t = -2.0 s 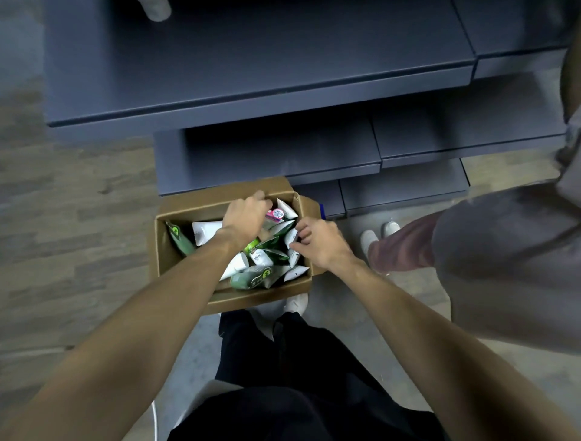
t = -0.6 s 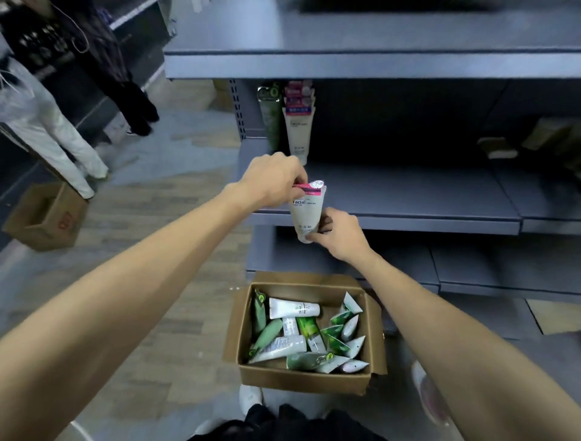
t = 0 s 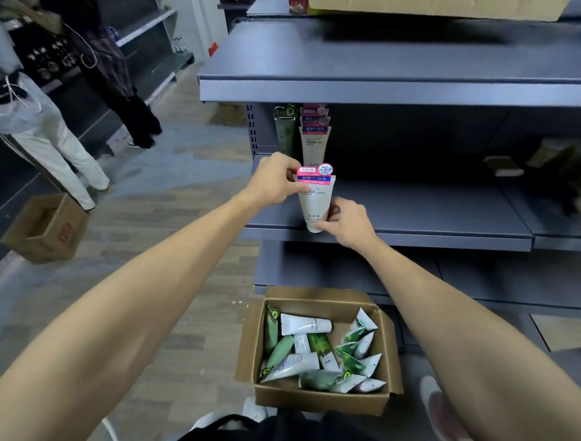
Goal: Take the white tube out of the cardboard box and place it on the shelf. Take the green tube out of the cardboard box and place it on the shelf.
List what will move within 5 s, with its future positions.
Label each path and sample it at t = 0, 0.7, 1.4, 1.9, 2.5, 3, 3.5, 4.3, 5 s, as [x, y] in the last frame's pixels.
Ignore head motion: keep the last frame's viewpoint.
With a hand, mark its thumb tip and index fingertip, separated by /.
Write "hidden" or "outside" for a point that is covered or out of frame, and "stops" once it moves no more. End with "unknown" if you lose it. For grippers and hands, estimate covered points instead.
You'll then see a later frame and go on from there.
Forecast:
white facial cleanser tube with pink and blue top: [316, 198] [315, 186] [314, 164] stops
left hand: [311, 190]/[303, 186] [309, 174]/[307, 169] [310, 151]/[307, 147] [308, 151]/[305, 147] [306, 158]/[299, 147] [306, 175]/[296, 161] [324, 215]/[315, 206] [383, 310]/[375, 305] [359, 335]/[360, 335]
right hand: [316, 227]/[325, 215] [314, 213]/[321, 202] [312, 188]/[319, 182] [312, 186]/[318, 176] [313, 194]/[324, 183] [315, 205]/[331, 189] [330, 255]/[337, 248] [376, 338]/[384, 334] [376, 350]/[380, 341]

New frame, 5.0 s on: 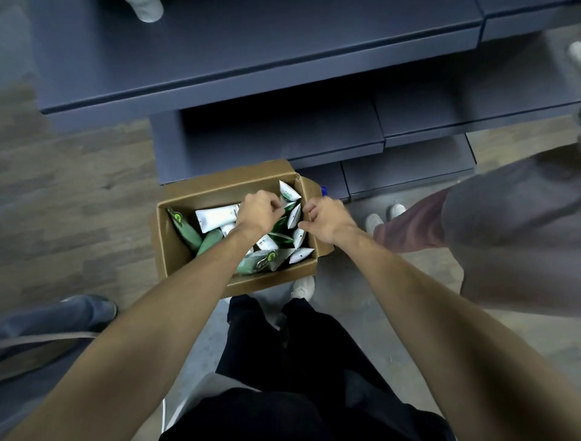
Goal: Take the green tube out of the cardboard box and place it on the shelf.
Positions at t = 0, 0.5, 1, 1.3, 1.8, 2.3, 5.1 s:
glossy green tube with white cap: [288, 208] [279, 207] [245, 179] [233, 159] [188, 75] [172, 27] outside
left hand: [281, 212]/[281, 212] [266, 209]/[269, 204] [228, 176]/[230, 172] [206, 153]/[205, 144] [157, 72]/[139, 63] [137, 14]/[131, 4] outside
right hand: [299, 224]/[304, 213] [301, 226]/[302, 216] [264, 201]/[267, 182] [237, 196]/[247, 178] [185, 132]/[206, 120] [177, 88]/[191, 66] unknown

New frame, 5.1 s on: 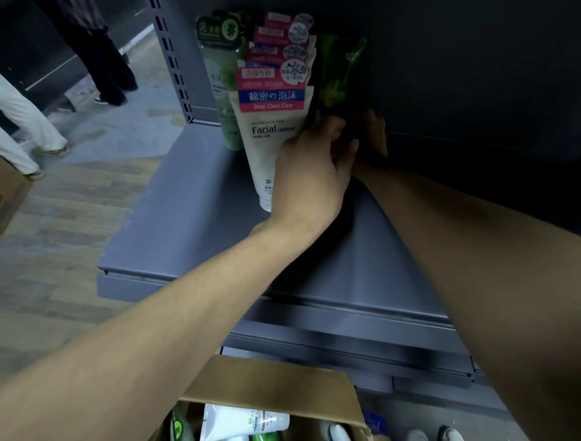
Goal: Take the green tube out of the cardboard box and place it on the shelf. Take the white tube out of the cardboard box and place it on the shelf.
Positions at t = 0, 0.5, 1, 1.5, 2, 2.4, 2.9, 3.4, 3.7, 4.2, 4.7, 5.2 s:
white facial cleanser tube with pink and blue top: [271, 136] [271, 136] [271, 136] [275, 146] [277, 145] [272, 145] [269, 173] stops
white tube with green label: [336, 432] [336, 432] [336, 432] [336, 432] [336, 432] [336, 432] [336, 432] [336, 432] [336, 432] [336, 432] outside [311, 438]
left hand: [350, 135]/[343, 126] [348, 148]/[339, 138] [343, 167]/[340, 148] [256, 159]/[253, 167] [251, 127]/[237, 123] [251, 140]/[234, 127] [242, 257]/[234, 218] outside/[363, 409] outside/[351, 438] outside/[349, 436] outside outside/[311, 435]

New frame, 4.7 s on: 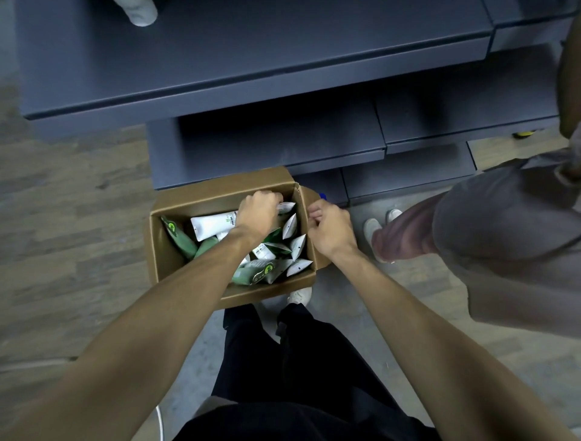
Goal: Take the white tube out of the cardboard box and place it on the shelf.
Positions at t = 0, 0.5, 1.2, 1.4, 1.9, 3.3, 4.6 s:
white tube with green label: [285, 208] [256, 196] [226, 99] [208, 69] [158, 25] outside outside
left hand: [270, 207]/[277, 203] [243, 189]/[247, 182] [206, 98]/[204, 71] [190, 70]/[176, 44] [134, 15]/outside outside outside
right hand: [313, 221]/[307, 215] [286, 212]/[285, 200] [226, 145]/[234, 122] [213, 124]/[217, 100] [176, 90]/[188, 60] outside outside

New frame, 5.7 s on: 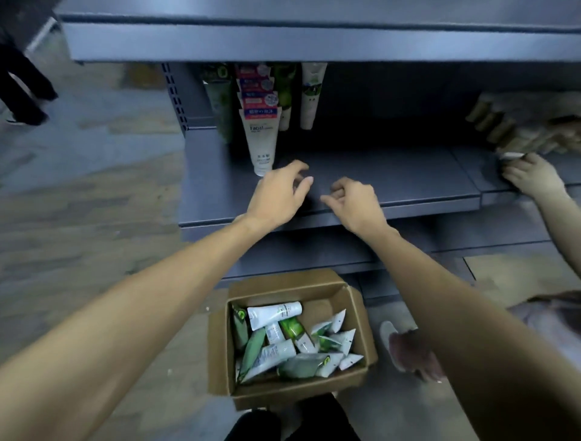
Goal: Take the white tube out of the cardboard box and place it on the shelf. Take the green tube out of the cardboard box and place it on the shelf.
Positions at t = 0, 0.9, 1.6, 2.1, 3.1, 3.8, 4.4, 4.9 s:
glossy green tube with white cap: [320, 328] [320, 328] [320, 328] [322, 329] [318, 298] [313, 212] [310, 175] [316, 157]
left hand: [310, 177]/[307, 166] [311, 282]/[308, 274] [316, 329]/[313, 318] [313, 333]/[314, 320] [309, 292]/[310, 287] [307, 202]/[308, 198] [307, 171]/[305, 166] [318, 149]/[311, 147]
right hand: [322, 197]/[332, 189] [323, 331]/[330, 320] [347, 339]/[348, 331] [352, 338]/[348, 327] [329, 316]/[330, 296] [311, 235]/[316, 222] [305, 202]/[314, 191] [313, 179]/[322, 174]

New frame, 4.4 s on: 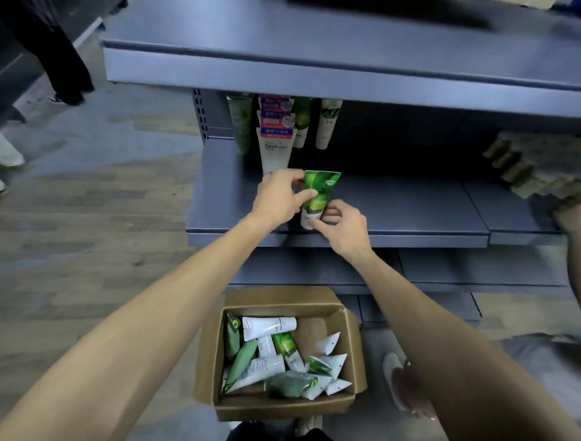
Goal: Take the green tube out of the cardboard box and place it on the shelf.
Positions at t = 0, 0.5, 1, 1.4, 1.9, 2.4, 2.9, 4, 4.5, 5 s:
glossy green tube with white cap: [318, 196] [328, 178] [323, 137] [314, 122] [308, 120] [306, 120] [305, 137] stops
left hand: [314, 193]/[312, 188] [327, 173]/[321, 169] [317, 145]/[307, 130] [314, 139]/[304, 124] [308, 151]/[306, 142] [311, 152]/[310, 144] [318, 148]/[315, 144] [332, 291]/[329, 281] [313, 350]/[312, 341] [312, 366]/[317, 355]
right hand: [309, 222]/[319, 212] [321, 200]/[329, 196] [326, 164]/[327, 169] [314, 147]/[317, 144] [304, 143]/[309, 138] [308, 144]/[311, 140] [316, 158]/[322, 166] [329, 339]/[338, 323] [332, 374]/[334, 362] [334, 379]/[336, 367]

